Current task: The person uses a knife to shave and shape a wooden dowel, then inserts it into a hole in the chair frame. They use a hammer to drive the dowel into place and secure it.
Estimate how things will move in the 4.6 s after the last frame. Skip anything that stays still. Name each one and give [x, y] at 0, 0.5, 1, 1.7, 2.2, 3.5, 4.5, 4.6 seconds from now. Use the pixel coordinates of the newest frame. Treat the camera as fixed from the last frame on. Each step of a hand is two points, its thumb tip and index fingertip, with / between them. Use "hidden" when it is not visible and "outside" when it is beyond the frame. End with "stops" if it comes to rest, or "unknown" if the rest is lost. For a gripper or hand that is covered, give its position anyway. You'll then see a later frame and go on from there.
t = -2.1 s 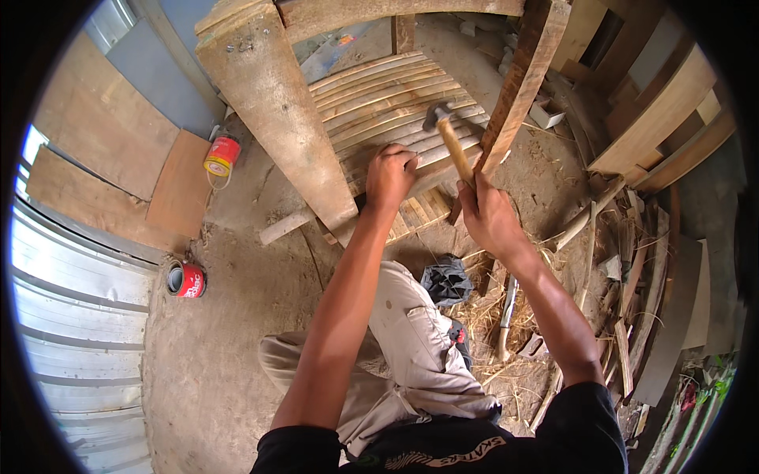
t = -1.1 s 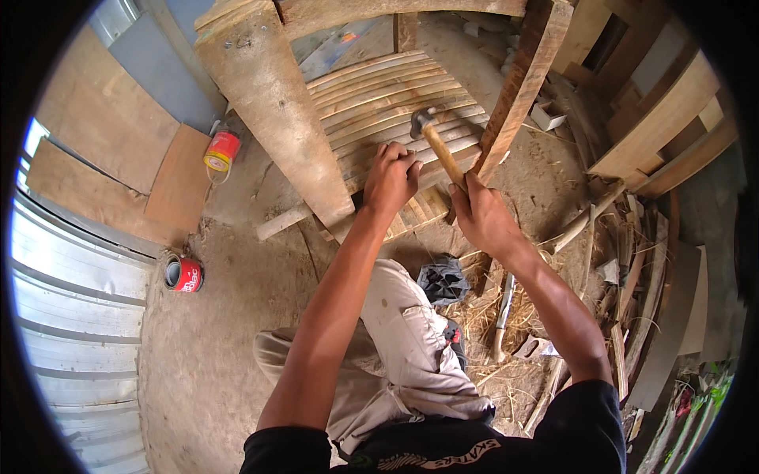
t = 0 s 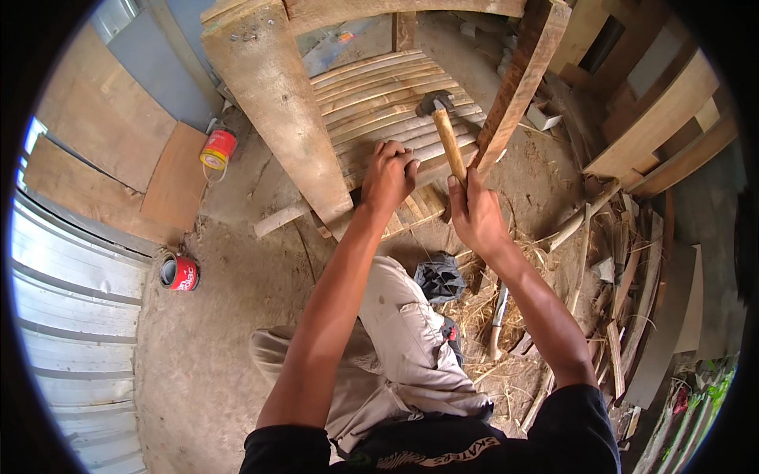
claw hammer with wooden handle: [449, 141] [454, 135] [446, 138] [457, 128] [459, 146] [456, 147] [436, 170] [437, 159]
left hand: [415, 164]/[412, 158] [411, 168]/[406, 159] [413, 182]/[405, 157] [411, 180]/[404, 156] [413, 181]/[406, 159] [411, 181]/[406, 157] [354, 225]/[347, 206] [337, 223]/[330, 208]
right hand: [452, 186]/[464, 189] [459, 176]/[466, 183] [453, 178]/[462, 183] [459, 176]/[466, 176] [461, 188]/[471, 188] [457, 186]/[468, 189] [436, 205]/[443, 211] [434, 202]/[440, 208]

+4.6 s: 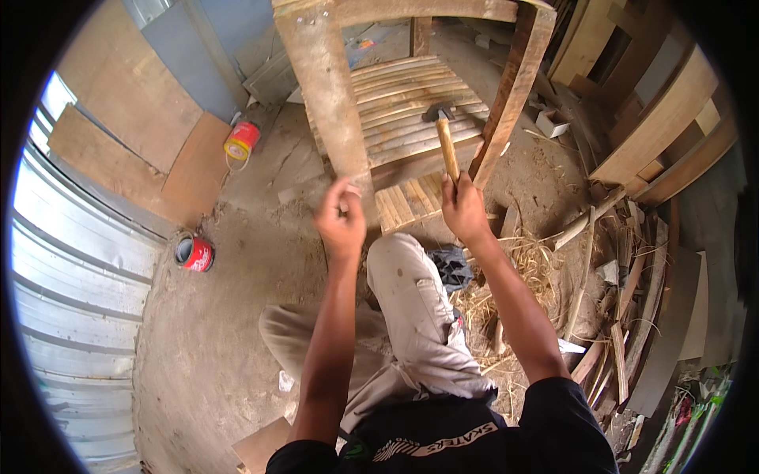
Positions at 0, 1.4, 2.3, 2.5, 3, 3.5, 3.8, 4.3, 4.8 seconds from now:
claw hammer with wooden handle: [447, 146] [463, 253] [470, 272] hidden hidden hidden hidden hidden hidden
left hand: [356, 196]/[351, 182] [333, 184]/[321, 175] [318, 170]/[315, 181] [322, 171]/[319, 187] [329, 177]/[327, 194] [331, 181]/[330, 191] [328, 178]/[329, 193] stops
right hand: [444, 183]/[450, 190] [454, 265]/[459, 271] [470, 274]/[477, 271] [458, 237]/[465, 222] [365, 152]/[365, 137] [361, 150]/[361, 136] [382, 113]/[375, 126] [390, 111]/[382, 130] [376, 117]/[376, 131]

